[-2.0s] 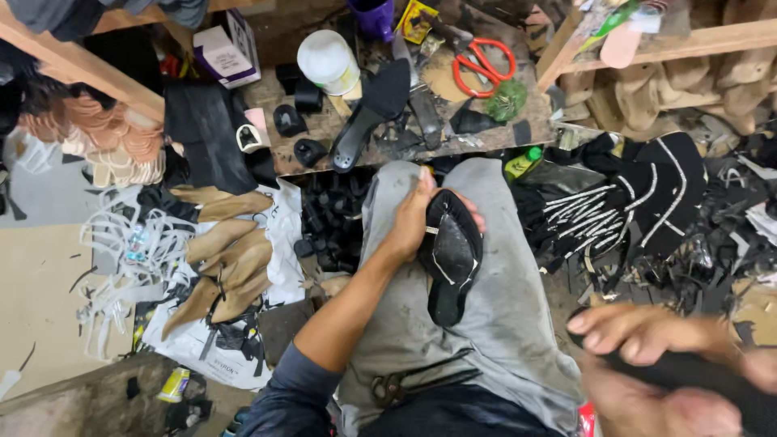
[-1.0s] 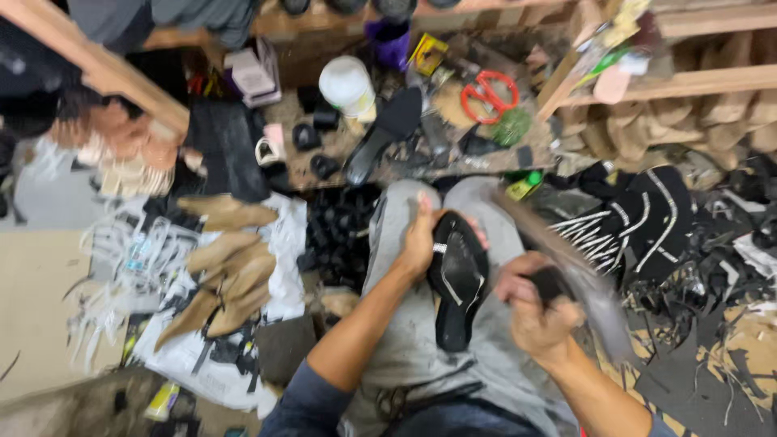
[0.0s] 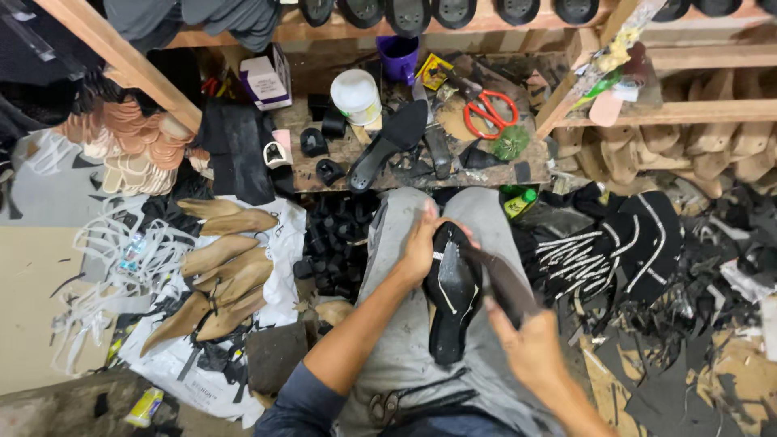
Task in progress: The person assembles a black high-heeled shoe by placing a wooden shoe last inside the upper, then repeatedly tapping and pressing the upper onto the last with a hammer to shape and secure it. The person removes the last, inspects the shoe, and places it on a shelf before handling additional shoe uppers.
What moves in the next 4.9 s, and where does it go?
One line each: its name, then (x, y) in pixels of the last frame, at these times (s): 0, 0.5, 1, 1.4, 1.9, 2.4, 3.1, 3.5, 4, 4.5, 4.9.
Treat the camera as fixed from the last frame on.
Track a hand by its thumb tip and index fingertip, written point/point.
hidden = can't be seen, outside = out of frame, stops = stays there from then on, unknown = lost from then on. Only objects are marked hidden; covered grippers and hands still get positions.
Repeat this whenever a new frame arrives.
black pointed shoe with rhinestone strap: (453, 291) (455, 293) (454, 293) (454, 293) (438, 265) (416, 221) (376, 195) (454, 231) (447, 212) (438, 200) (379, 192)
wooden shoe last: hidden hidden hidden hidden hidden hidden hidden (518, 294) (477, 290) (480, 248) (424, 225)
cobbler's hammer with black handle: (507, 289) (528, 297) (542, 292) (539, 287) (570, 227) (504, 191) hidden hidden (528, 383) stops
left hand: (426, 207)/(468, 233) (429, 207)/(467, 232) (422, 204)/(461, 228) (426, 205)/(456, 219) (446, 263)/(443, 235) (425, 217)/(420, 190) (328, 159)/(358, 157) (402, 165)/(466, 162) (378, 167)/(469, 161) (419, 185)/(436, 178) (371, 178)/(371, 167)
right hand: (498, 309)/(502, 297) (499, 297)/(500, 292) (486, 280)/(489, 275) (499, 285)/(492, 280) (545, 256)/(541, 242) (491, 221)/(489, 216) (529, 329)/(528, 326) (479, 344)/(495, 276) (462, 326)/(497, 280) (459, 315)/(503, 254) (495, 287)/(487, 273)

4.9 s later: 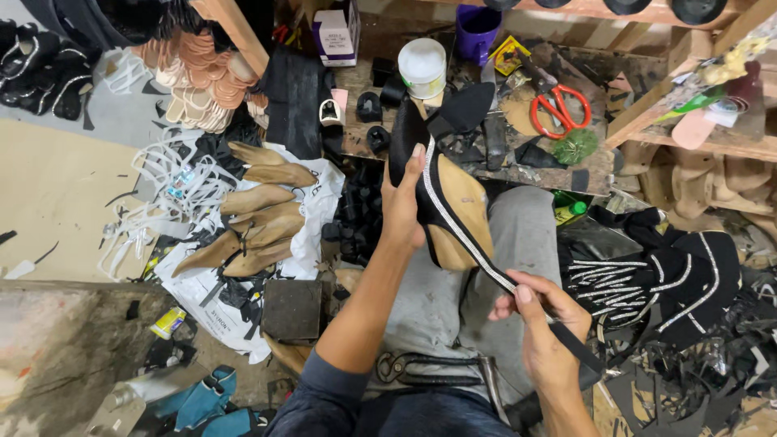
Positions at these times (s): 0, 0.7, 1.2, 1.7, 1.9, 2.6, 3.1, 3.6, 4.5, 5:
black pointed shoe with rhinestone strap: (421, 170) (413, 181) (413, 182) (421, 203) (463, 228) (473, 242) (478, 237) (481, 234) (490, 239) (500, 235)
wooden shoe last: (459, 212) (446, 215) (444, 215) (447, 239) (477, 263) (463, 262) (435, 242) (432, 237) (440, 240) (446, 237)
left hand: (416, 154)/(418, 144) (415, 165)/(419, 167) (412, 167)/(420, 172) (406, 178)/(433, 186) (448, 200)/(491, 215) (418, 248)/(449, 247) (420, 268)/(418, 252) (406, 243)/(413, 242) (425, 250)/(426, 248) (429, 248)/(429, 246)
right hand: (519, 290)/(513, 275) (490, 311)/(491, 312) (494, 312)/(494, 311) (513, 291)/(514, 291) (528, 307)/(529, 306) (473, 281)/(475, 279) (434, 271)/(434, 267) (460, 265)/(458, 266) (472, 267)/(470, 267) (481, 270)/(480, 269)

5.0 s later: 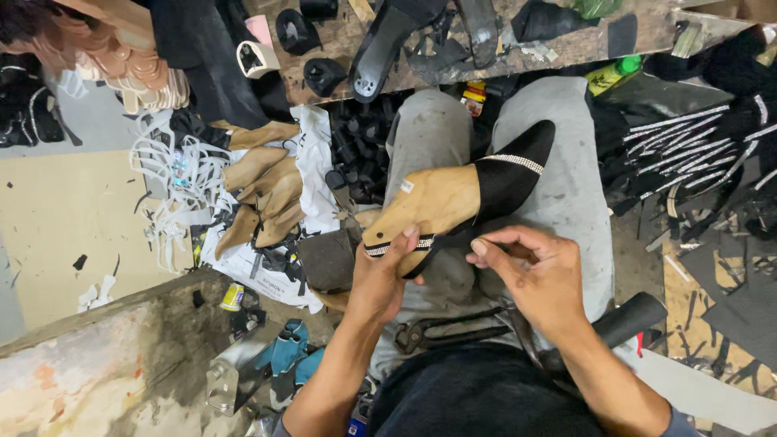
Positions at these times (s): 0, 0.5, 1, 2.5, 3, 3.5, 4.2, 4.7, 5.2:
black pointed shoe with rhinestone strap: (498, 188) (486, 185) (494, 193) (463, 169) (462, 168) (471, 210) (416, 242) (371, 226) (415, 280)
wooden shoe last: (427, 206) (423, 207) (427, 228) (444, 140) (445, 141) (417, 193) (484, 250) (441, 273) (444, 344)
cobbler's hammer with black handle: (619, 324) (619, 324) (619, 324) (502, 203) (542, 260) (558, 373) (508, 384) stops
left hand: (407, 231)/(410, 221) (401, 229)/(418, 221) (406, 246)/(448, 246) (406, 161)/(400, 145) (405, 164)/(400, 147) (420, 246)/(390, 206) (418, 308)/(407, 261) (291, 274)/(360, 196) (402, 338)/(353, 214)
right hand: (478, 247)/(478, 243) (468, 234)/(467, 230) (478, 254)/(519, 214) (488, 257)/(499, 239) (495, 283)/(520, 267) (559, 362)/(560, 339) (486, 310)/(515, 249) (507, 295)/(481, 283) (523, 281)/(518, 275)

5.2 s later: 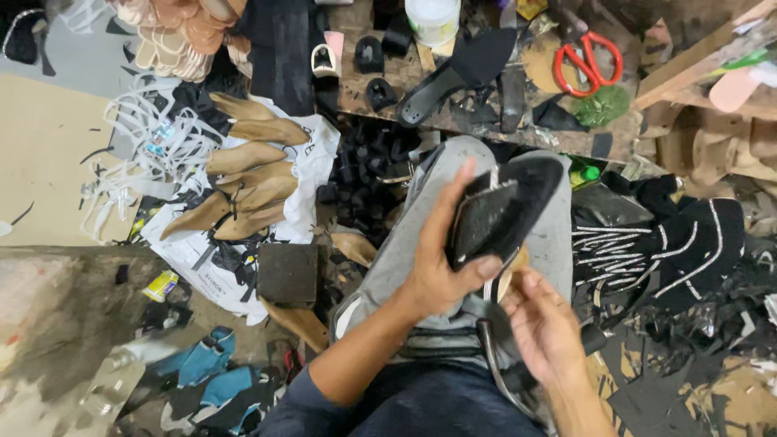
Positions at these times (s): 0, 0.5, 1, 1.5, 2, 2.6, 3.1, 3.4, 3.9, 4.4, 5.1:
black pointed shoe with rhinestone strap: (504, 212) (426, 160) (461, 155) (477, 160) (451, 132) (468, 131) (454, 133) (480, 144) (482, 139) (446, 132) (447, 153)
wooden shoe last: (514, 267) hidden hidden hidden hidden hidden hidden hidden hidden hidden (493, 199)
black metal pincers: (437, 342) (437, 342) (495, 303) (484, 295) (485, 282) (491, 277) (491, 284) (494, 280) (489, 283) (565, 250) (551, 91)
left hand: (488, 251)/(456, 161) (445, 157)/(398, 134) (486, 158)/(436, 119) (504, 178)/(449, 133) (480, 133)/(426, 106) (498, 138)/(441, 105) (479, 133)/(426, 106) (506, 156)/(448, 120) (512, 151)/(455, 115) (464, 120)/(419, 98) (418, 121)/(417, 107)
right hand: (524, 286)/(519, 281) (418, 363)/(413, 328) (474, 292)/(481, 287) (488, 260)/(471, 264) (487, 252)/(471, 262) (495, 235)/(485, 251) (489, 254)/(470, 262) (486, 244)/(471, 250) (485, 245)/(474, 256) (543, 225)/(544, 239) (532, 151)/(533, 150)

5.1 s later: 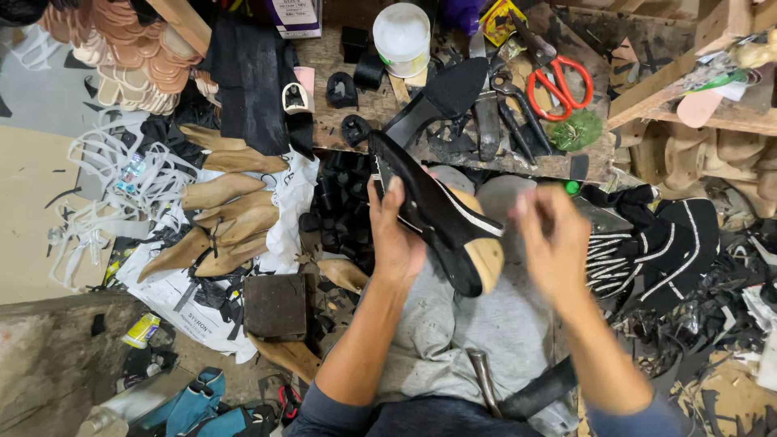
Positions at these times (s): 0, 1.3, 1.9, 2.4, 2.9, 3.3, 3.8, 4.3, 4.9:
black pointed shoe with rhinestone strap: (431, 212) (462, 197) (505, 194) (489, 203) (492, 197) (510, 165) outside outside outside
wooden shoe last: (481, 252) (460, 343) stops
left hand: (398, 186)/(396, 165) (409, 168)/(502, 173) (427, 227)/(503, 228) (454, 268)/(510, 249) (450, 242)/(492, 230) (479, 226)/(524, 220) (467, 244)/(475, 221) (447, 234)/(456, 215) (453, 242)/(464, 223)
right hand: (517, 204)/(517, 200) (464, 377)/(485, 342) (496, 334)/(484, 322) (506, 339)/(520, 312) (486, 369)/(509, 346) (511, 292)/(507, 270) outside outside (472, 236)/(470, 229)

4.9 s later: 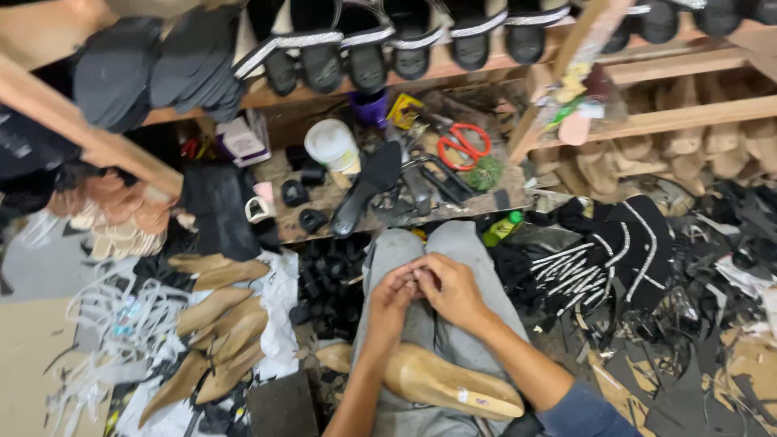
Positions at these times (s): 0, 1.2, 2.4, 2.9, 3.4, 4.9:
wooden shoe last: (447, 382) (447, 382) (447, 382) (447, 382) (447, 382) (455, 348)
black pointed insole: (368, 186) (368, 186) (368, 186) (368, 186) (368, 186) (339, 291)
left hand: (412, 282)/(417, 265) (427, 271)/(431, 254) (411, 273)/(412, 261) (364, 302)/(365, 287) (360, 206)/(342, 175) (291, 287)/(341, 250)
right hand: (422, 272)/(418, 266) (444, 278)/(446, 271) (425, 278)/(423, 273) (397, 297)/(391, 294) (438, 298)/(432, 293) (462, 386)/(460, 327)

